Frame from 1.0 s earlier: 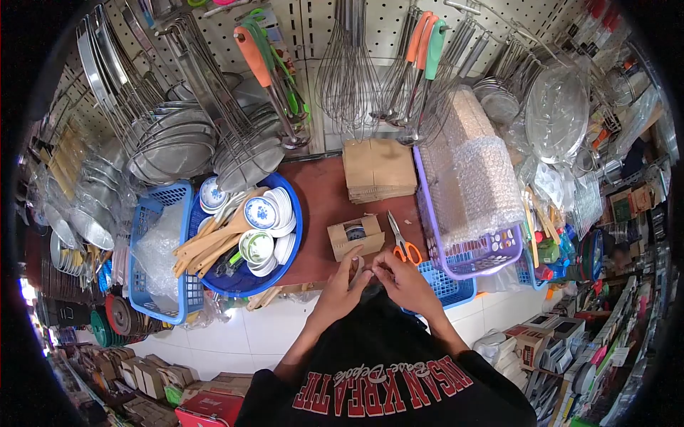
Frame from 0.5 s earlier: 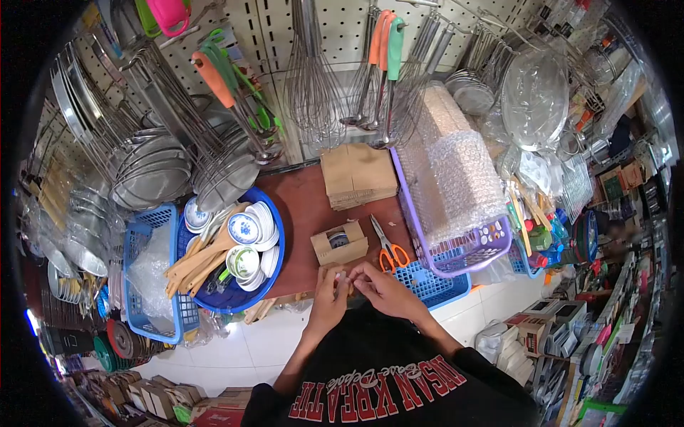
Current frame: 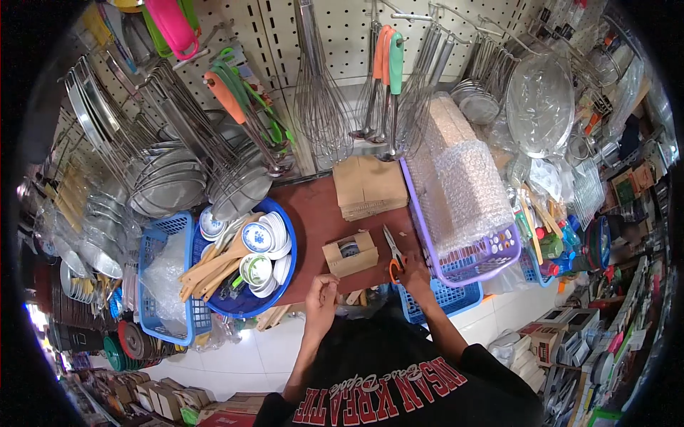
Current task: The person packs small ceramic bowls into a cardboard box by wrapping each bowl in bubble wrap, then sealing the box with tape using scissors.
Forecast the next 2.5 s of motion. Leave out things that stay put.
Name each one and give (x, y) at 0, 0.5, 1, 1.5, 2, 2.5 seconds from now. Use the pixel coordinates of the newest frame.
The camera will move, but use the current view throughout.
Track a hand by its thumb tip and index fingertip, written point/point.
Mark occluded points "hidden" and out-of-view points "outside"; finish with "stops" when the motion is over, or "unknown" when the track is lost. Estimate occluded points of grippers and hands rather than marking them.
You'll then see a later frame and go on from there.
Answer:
orange-handled scissors: (394, 255) (410, 276) (363, 299) (352, 297) (352, 297) (398, 279)
roll of clear tape: (325, 294) (310, 284) (303, 287) (304, 287) (302, 285) (314, 290)
left hand: (334, 284)/(337, 284) (298, 274)/(306, 277) (292, 276)/(300, 278) (298, 276)/(303, 277) (304, 277)/(310, 277) (330, 301)/(314, 275)
right hand: (396, 268)/(406, 257) (406, 304)/(412, 276) (388, 312)/(379, 284) (372, 308)/(365, 280) (371, 309)/(362, 284) (394, 298)/(403, 280)

